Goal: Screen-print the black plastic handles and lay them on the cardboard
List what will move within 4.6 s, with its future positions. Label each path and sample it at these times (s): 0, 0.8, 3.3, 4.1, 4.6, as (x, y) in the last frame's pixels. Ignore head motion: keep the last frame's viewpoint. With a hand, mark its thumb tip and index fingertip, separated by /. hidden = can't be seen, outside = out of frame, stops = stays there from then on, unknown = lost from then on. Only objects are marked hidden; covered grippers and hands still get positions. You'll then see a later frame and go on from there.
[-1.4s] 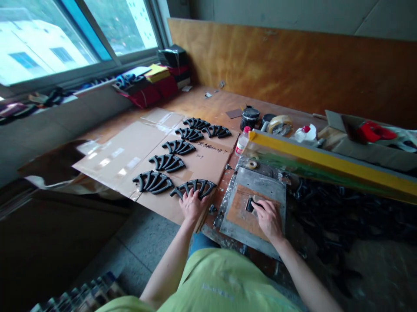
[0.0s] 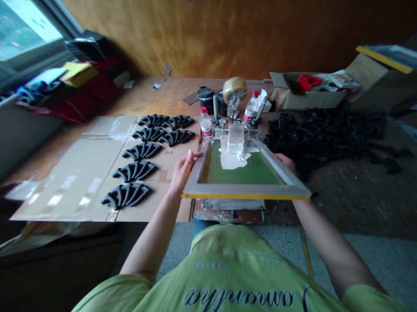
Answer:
yellow-edged printing screen frame: (240, 168) (232, 175) stops
ink-covered squeegee: (236, 139) (241, 176) (235, 147) (235, 175) (236, 147)
left hand: (193, 152)/(203, 156) (207, 180)/(205, 174) (193, 171)/(203, 172) (207, 184)/(206, 180) (200, 175)/(201, 170)
right hand: (269, 157)/(265, 155) (239, 180)/(236, 183) unknown

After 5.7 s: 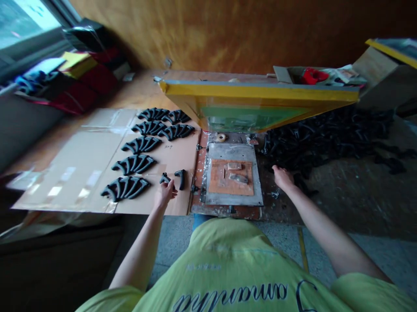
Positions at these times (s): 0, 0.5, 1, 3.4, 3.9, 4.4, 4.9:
yellow-edged printing screen frame: (251, 106) (251, 106) (235, 172) (249, 107) (249, 107) (236, 170) (231, 171)
ink-covered squeegee: hidden hidden (235, 139) (235, 139) (235, 139) (235, 139) (233, 174)
black plastic handle: (274, 172) (240, 169) hidden (165, 182) stops
black plastic handle: hidden hidden hidden (296, 178) (242, 174) hidden hidden
right hand: (277, 174)/(271, 169) (242, 167)/(248, 167) (259, 157)/(258, 158) (290, 175)/(289, 169) (250, 175)/(241, 170) unknown

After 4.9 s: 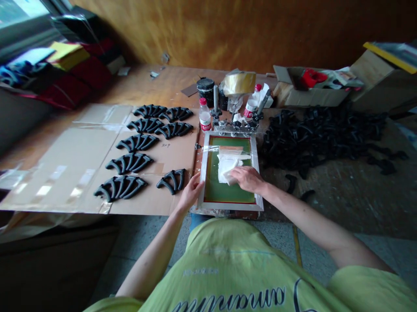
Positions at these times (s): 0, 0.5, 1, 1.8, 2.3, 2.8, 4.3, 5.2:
yellow-edged printing screen frame: (230, 171) (231, 171) (251, 141) (255, 105) (255, 105) (236, 168) (249, 145) (262, 105)
ink-covered squeegee: (233, 174) (234, 172) (234, 119) stops
black plastic handle: hidden hidden (234, 175) (154, 194) (161, 189) stops
black plastic handle: (291, 183) (291, 183) (291, 181) (291, 179) (237, 174) hidden (235, 173) (156, 199)
left hand: (204, 182)/(201, 174) (204, 182)/(201, 174) (176, 129)/(194, 130) (163, 186)/(167, 193) (177, 155)/(180, 165) (191, 161)/(200, 162) (180, 129)/(198, 131) (166, 190)/(170, 195)
right hand: (236, 176)/(231, 177) (231, 175)/(228, 172) (262, 147)/(263, 148) (286, 179)/(295, 175) (239, 173)/(233, 171) (260, 156)/(256, 156) (263, 147)/(263, 151) (304, 193)/(296, 186)

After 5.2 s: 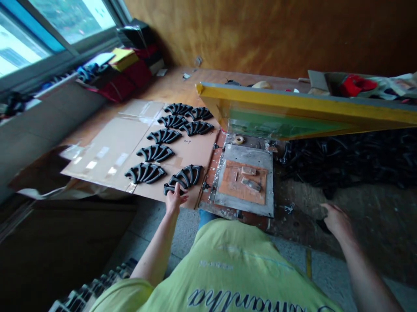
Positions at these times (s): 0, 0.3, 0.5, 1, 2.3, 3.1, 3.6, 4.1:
yellow-edged printing screen frame: (287, 113) (287, 113) (287, 113) (287, 113) (254, 170) (245, 175) (251, 177) (282, 111)
ink-covered squeegee: (252, 141) (252, 141) (252, 141) (252, 141) (252, 141) (248, 175) (251, 148) hidden
black plastic handle: (197, 173) (197, 173) (197, 173) (197, 171) (201, 143) stops
black plastic handle: (191, 174) (191, 174) (191, 174) (190, 171) (195, 142) stops
black plastic handle: (183, 178) (183, 178) (183, 178) (181, 172) (188, 142) stops
black plastic handle: (178, 181) (178, 181) (178, 181) (171, 175) (183, 142) stops
black plastic handle: (171, 189) (173, 186) (173, 185) (169, 183) (177, 144) stops
black plastic handle: (324, 223) (301, 201) (280, 181) (242, 175) hidden hidden hidden (246, 176)
left hand: (181, 182)/(184, 188) (180, 182)/(183, 193) (189, 184)/(182, 183) (198, 178)/(191, 176) (213, 150)/(219, 153) (219, 175)/(218, 169) (215, 165)/(216, 163) (216, 131)/(223, 133)

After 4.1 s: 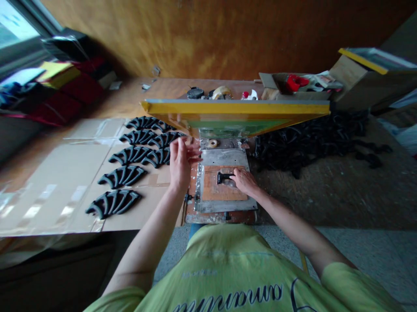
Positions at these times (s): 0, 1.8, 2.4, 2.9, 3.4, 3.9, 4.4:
yellow-edged printing screen frame: (233, 117) (233, 117) (233, 117) (233, 117) (221, 174) stops
ink-covered squeegee: hidden (221, 113) (221, 113) (221, 113) (221, 113) (226, 167) (225, 182)
black plastic handle: (225, 178) (172, 188) (175, 189) stops
black plastic handle: hidden (272, 168) (236, 179) (211, 177) hidden hidden hidden
left hand: (182, 141)/(192, 142) (180, 194)/(178, 194) (179, 191)/(173, 195) (168, 154)/(174, 158) (187, 167)/(194, 167) (199, 183)/(196, 175) (199, 182)/(197, 176)
right hand: (230, 177)/(234, 176) (264, 179)/(262, 174) (231, 177)/(229, 174) (219, 181)/(216, 170) unknown

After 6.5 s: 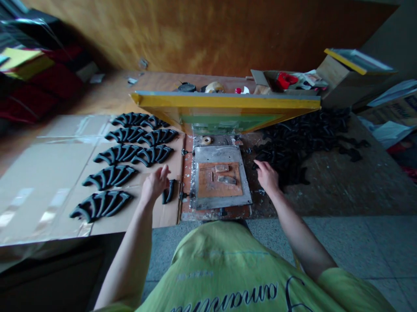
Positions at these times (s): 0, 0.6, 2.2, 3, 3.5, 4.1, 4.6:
yellow-edged printing screen frame: (223, 110) (222, 175) (236, 127) (235, 109) (235, 109) (220, 174) (219, 173)
ink-covered squeegee: hidden (217, 143) (217, 143) (217, 143) (217, 143) (217, 143) (223, 180)
black plastic handle: (257, 166) hidden (223, 176) (188, 186) (153, 196) stops
black plastic handle: hidden hidden hidden (256, 175) (229, 170) hidden hidden
left hand: (169, 162)/(173, 165) (181, 172)/(188, 172) (163, 129)/(175, 128) unknown
right hand: (258, 171)/(253, 163) (244, 160)/(238, 161) (235, 159)/(239, 159) (255, 179)/(250, 172) (230, 167)/(235, 167) (243, 149)/(242, 146) (226, 178)/(221, 179)

